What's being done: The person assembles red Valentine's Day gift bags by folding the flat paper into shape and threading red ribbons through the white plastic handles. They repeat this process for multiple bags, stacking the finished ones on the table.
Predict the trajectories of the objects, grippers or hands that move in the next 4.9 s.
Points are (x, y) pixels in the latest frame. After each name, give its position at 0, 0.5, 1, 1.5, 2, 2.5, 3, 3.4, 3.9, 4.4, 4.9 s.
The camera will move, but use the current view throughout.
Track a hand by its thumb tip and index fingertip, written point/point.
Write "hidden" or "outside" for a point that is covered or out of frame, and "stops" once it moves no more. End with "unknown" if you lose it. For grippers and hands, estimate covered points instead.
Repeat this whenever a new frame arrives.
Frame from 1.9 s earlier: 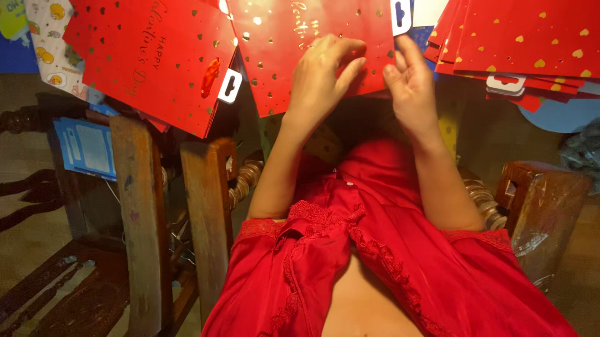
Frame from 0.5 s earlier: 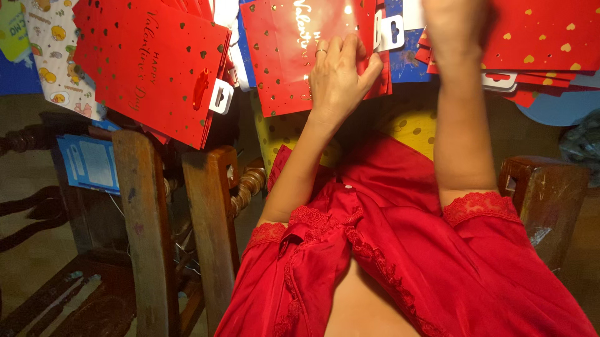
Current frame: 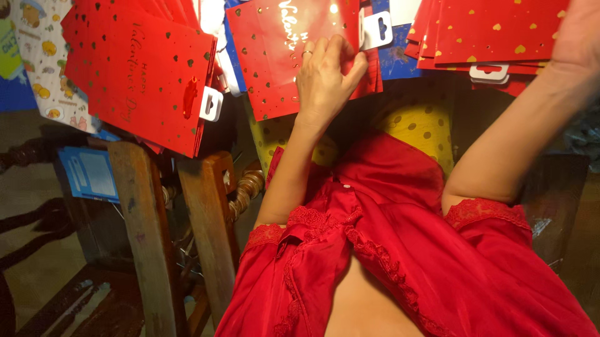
red satin ribbon: hidden hidden (378, 138) (355, 70) (368, 75) (362, 67) (346, 53) (328, 53) (308, 47) (298, 44) (308, 58)
left hand: (361, 55)/(345, 57) (353, 60)/(345, 53) (348, 59)/(344, 55) (345, 60)/(345, 56) (350, 62)/(346, 54) (355, 56)/(347, 52) (335, 52)/(333, 50) (301, 53)/(298, 49) (254, 47)/(249, 45) (233, 39)/(232, 40) (279, 17)/(283, 14)

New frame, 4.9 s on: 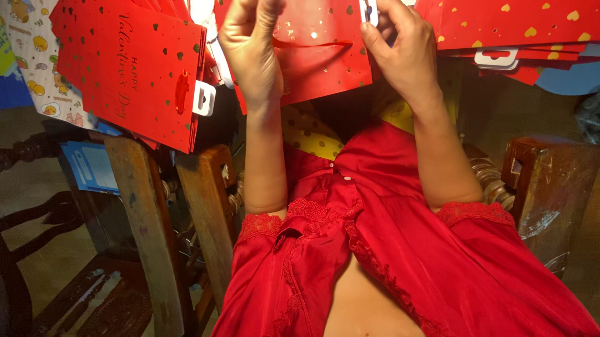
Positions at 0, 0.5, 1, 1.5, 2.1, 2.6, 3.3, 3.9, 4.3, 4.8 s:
red satin ribbon: (305, 46) (337, 57) (336, 59) (343, 55) (320, 35) (311, 32) (332, 36) (344, 35) (354, 33) (383, 4)
left hand: (273, 3)/outside (327, 9)/(327, 1) (331, 10)/(329, 6) (335, 1)/(338, 3) outside outside outside outside outside (359, 34)/(341, 7)
right hand: (368, 28)/(372, 11) (366, 39)/(370, 24) (360, 40)/(364, 23) (373, 16)/(357, 20) (360, 4)/(359, 2) outside/(390, 3) outside outside outside outside

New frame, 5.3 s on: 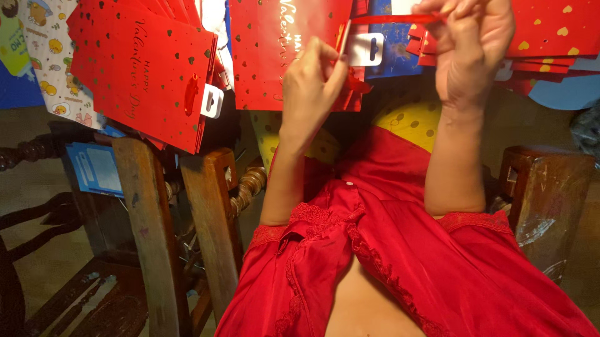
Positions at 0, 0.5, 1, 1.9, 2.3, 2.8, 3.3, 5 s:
red Valentine's gift bag with gold hearts: (292, 47) (290, 57) (316, 54) (302, 62) (299, 71) (284, 72) (275, 71) (316, 45)
red satin ribbon: (384, 20) (316, 49) (348, 60) (301, 43) (281, 36) (264, 78) (259, 71) hidden
left hand: (341, 59)/(331, 57) (315, 72)/(303, 79) (308, 79)/(300, 87) (285, 93)/(261, 97) (284, 107)/(245, 97) (298, 111)/(201, 72) (281, 84)/(204, 54) (307, 73)/(283, 44)
right hand: (453, 9)/(458, 10) (340, 104)/(328, 97) (379, 93)/(366, 92) (319, 154)/(305, 120) (343, 142)/(353, 111) (325, 155)/(339, 144) (325, 160)/(335, 144) unknown

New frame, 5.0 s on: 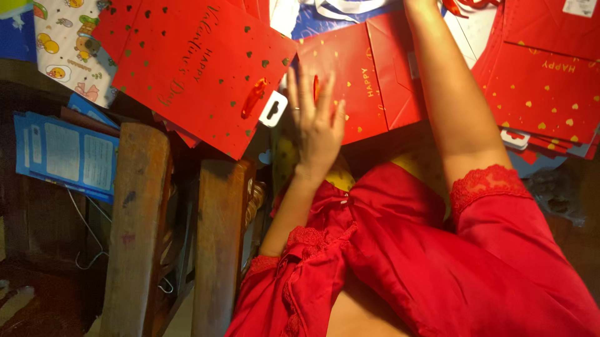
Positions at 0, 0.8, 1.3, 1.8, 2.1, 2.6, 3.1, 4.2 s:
red Valentine's gift bag with gold hearts: (361, 80) (369, 82) (362, 89) stops
left hand: (342, 102)/(332, 71) (366, 93)/(361, 70) (400, 123)/(394, 96) (393, 130)/(391, 107) (391, 132)/(389, 109) (391, 138)/(388, 113) (390, 136)/(388, 113) (389, 133)/(384, 118)

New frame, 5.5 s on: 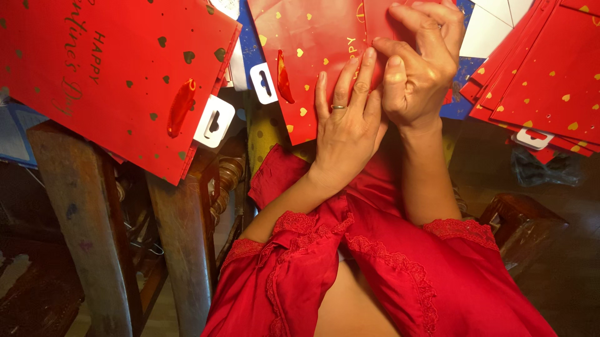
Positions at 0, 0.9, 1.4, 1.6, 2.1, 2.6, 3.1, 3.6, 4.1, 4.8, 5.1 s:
red Valentine's gift bag with gold hearts: (345, 58) (343, 58) (344, 58) (346, 57) (347, 56) (348, 57) (348, 57) (358, 53) (345, 48) (122, 105) (120, 89)
red satin ribbon: hidden hidden hidden hidden hidden hidden hidden hidden hidden (193, 104) (180, 123)
left hand: (382, 113)/(375, 89) (382, 108)/(373, 86) (392, 103)/(376, 85) (392, 103)/(375, 85) (377, 101)/(374, 85) (378, 100)/(373, 82) (384, 98)/(372, 74) (358, 85)/(375, 44) (307, 90)/(304, 65) (207, 90)/(178, 62) (323, 95)/(328, 69)
right hand: (388, 57)/(377, 38) (391, 51)/(378, 31) (430, 47)/(403, 19) (425, 60)/(408, 25) (397, 62)/(385, 39) (398, 64)/(383, 41) (411, 51)/(400, 32) (460, 98)/(482, 55) (391, 43)/outside (300, 28)/(278, 12) (374, 42)/(344, 28)

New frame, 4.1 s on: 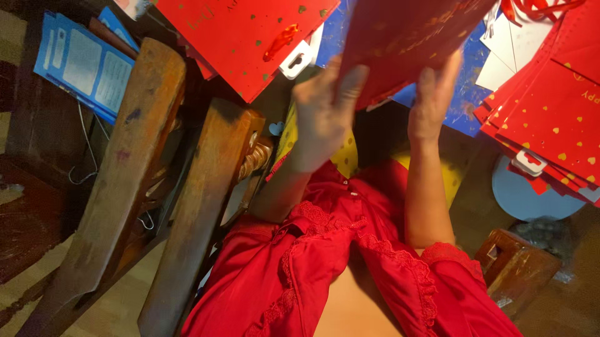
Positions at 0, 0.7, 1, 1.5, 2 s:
red Valentine's gift bag with gold hearts: (408, 33) (248, 17) (254, 5) stops
red satin ribbon: hidden (287, 43) (273, 52) stops
left hand: (363, 72)/(367, 54) (286, 56)/(278, 25) (370, 88)/(381, 65) (445, 109)/(468, 86) (491, 143)/(521, 122)
right hand: (429, 68)/(448, 37) (364, 40)/(350, 30) (416, 64)/(394, 54) (488, 93)/(488, 81) (542, 128)/(551, 117)

